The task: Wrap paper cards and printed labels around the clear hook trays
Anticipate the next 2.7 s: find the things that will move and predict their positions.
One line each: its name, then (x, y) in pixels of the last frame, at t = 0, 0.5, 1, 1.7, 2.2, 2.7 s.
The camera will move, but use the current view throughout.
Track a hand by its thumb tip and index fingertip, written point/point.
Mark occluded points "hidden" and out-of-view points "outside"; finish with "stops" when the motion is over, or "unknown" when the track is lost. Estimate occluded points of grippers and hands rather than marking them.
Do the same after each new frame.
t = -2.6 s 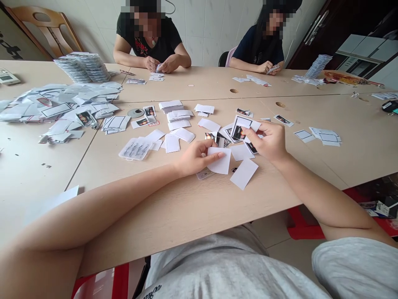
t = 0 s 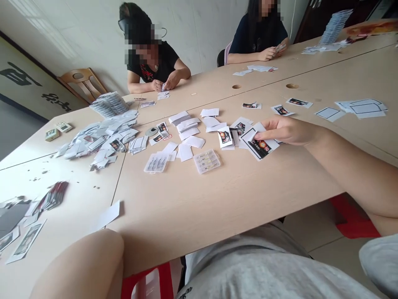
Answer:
printed photo label with black-bordered card: (259, 142) (249, 144) (241, 132) (230, 148) (225, 150) (231, 147)
right hand: (254, 139)/(256, 146) (248, 142)/(248, 148) (241, 138)/(241, 139) (237, 161)/(234, 164) (234, 168)/(234, 166) (234, 152)/(236, 158)

